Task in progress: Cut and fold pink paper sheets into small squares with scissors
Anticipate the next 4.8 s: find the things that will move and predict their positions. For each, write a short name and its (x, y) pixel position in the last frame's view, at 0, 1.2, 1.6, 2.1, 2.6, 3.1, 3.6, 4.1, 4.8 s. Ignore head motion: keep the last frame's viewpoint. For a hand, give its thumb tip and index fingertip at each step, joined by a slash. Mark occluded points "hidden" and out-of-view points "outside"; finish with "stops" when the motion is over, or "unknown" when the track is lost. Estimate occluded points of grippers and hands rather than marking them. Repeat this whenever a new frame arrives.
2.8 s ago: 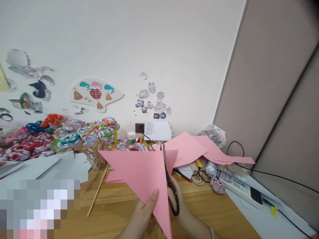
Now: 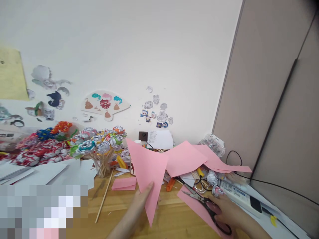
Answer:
pink paper sheet: (149, 173) (156, 172) (152, 184) (160, 189) (158, 194) (160, 198) (176, 212) (161, 199) (160, 204)
pink paper strip: (200, 208) (236, 208) stops
left hand: (155, 180)/(155, 188) (147, 174)/(149, 173) (142, 173)/(148, 174) (143, 192)/(144, 192) (149, 183)/(151, 179) (147, 189)/(149, 186) (144, 221)/(166, 208) (161, 190)/(160, 191) (161, 190)/(157, 190)
right hand: (219, 215)/(208, 197) (165, 186)/(167, 191) (166, 194)/(163, 201) (175, 172)/(179, 181) (176, 197)/(167, 179) (177, 186)/(170, 177) (175, 195)/(170, 194) (174, 174)/(165, 179) (166, 183)/(163, 185)

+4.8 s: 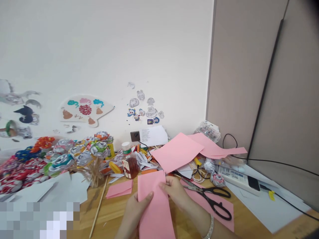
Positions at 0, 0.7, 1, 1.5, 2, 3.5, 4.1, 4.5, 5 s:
pink paper sheet: (155, 206) (155, 207) (155, 207) (155, 208) (155, 209) (154, 212) (161, 208) (165, 207) (165, 201)
left hand: (155, 190)/(152, 191) (154, 189)/(152, 190) (154, 189)/(153, 189) (154, 190)/(153, 190) (154, 189)/(153, 189) (141, 182)/(139, 194) (152, 191)/(148, 200) (157, 198)/(150, 205) (158, 207)/(153, 212)
right hand: (158, 183)/(157, 185) (163, 177)/(168, 185) (163, 177)/(169, 186) (163, 178)/(169, 187) (163, 177)/(168, 187) (161, 180)/(166, 188) (167, 175)/(171, 182) (172, 170)/(174, 178) (176, 166)/(178, 175)

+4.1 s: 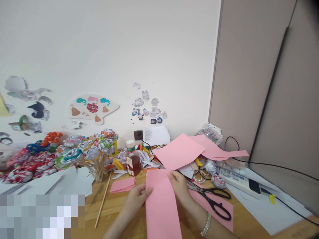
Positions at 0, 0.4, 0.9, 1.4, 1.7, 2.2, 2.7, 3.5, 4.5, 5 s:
pink paper sheet: (162, 204) (166, 204) (167, 198) (155, 175) (151, 169) (151, 169) (152, 168) (153, 172) (148, 191) (146, 198)
left hand: (155, 187)/(150, 196) (159, 194)/(152, 201) (160, 203)/(155, 207) (151, 186)/(145, 193) (149, 183)/(146, 188) (152, 186)/(149, 187) (154, 188)/(152, 187) (153, 190)/(152, 199) (139, 176)/(140, 184) (129, 174)/(127, 179)
right hand: (169, 173)/(173, 181) (174, 169)/(176, 177) (178, 165)/(180, 174) (171, 168)/(166, 174) (162, 185)/(164, 191) (164, 180)/(166, 186) (163, 182)/(163, 182) (161, 188)/(161, 190) (161, 205)/(162, 210) (159, 214)/(162, 219)

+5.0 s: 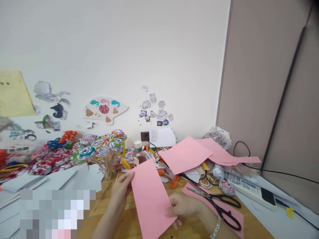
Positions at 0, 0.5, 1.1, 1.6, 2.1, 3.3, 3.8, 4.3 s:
pink paper sheet: (153, 198) (150, 198) (151, 191) (161, 217) (163, 216) (168, 223) (167, 223) (163, 220)
left hand: (136, 173)/(135, 178) (131, 170)/(129, 175) (151, 180)/(151, 179) (161, 209)/(166, 202) (162, 201)/(159, 208) (168, 196)/(165, 207) (167, 195)/(161, 205) (161, 188)/(154, 199)
right hand: (165, 215)/(168, 220) (164, 209)/(164, 212) (159, 201)/(157, 188) (172, 184)/(172, 185) (173, 181)/(177, 183) (166, 198)/(169, 199) (166, 198)/(169, 199) (168, 195)/(170, 197)

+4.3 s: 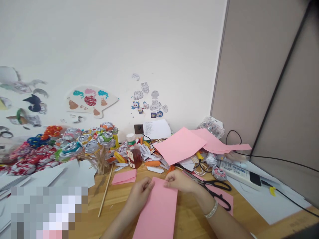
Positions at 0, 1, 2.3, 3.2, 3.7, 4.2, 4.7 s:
pink paper sheet: (158, 210) (153, 203) (150, 201) (140, 188) (140, 184) (138, 176) (137, 175)
left hand: (155, 180)/(148, 191) (145, 174)/(143, 183) (137, 171)/(138, 176) (121, 169)/(122, 172) (118, 169)/(119, 174) (116, 171)/(117, 174) (116, 171)/(116, 177)
right hand: (162, 186)/(165, 188) (162, 176)/(163, 178) (158, 188)/(159, 189) (154, 198)/(156, 196) (154, 197)/(155, 195) (151, 190)/(153, 195) (152, 189)/(153, 192)

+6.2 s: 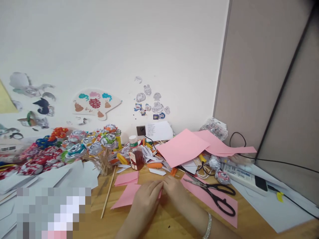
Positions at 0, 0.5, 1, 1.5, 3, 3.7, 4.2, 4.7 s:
pink paper sheet: (132, 195) (144, 186) (145, 185) (159, 193) (165, 213) (166, 194) (165, 175) (164, 182)
left hand: (159, 191)/(164, 185) (158, 198)/(165, 191) (158, 197)/(165, 187) (144, 174)/(145, 177) (161, 187)/(156, 196) (156, 186)/(150, 193) (154, 181)/(151, 190) (149, 180)/(145, 190)
right hand: (162, 185)/(160, 190) (167, 178)/(166, 184) (167, 179)/(166, 183) (170, 170)/(165, 171) (166, 178)/(165, 181) (181, 163)/(179, 166) (186, 158)/(184, 159) (174, 166)/(172, 168)

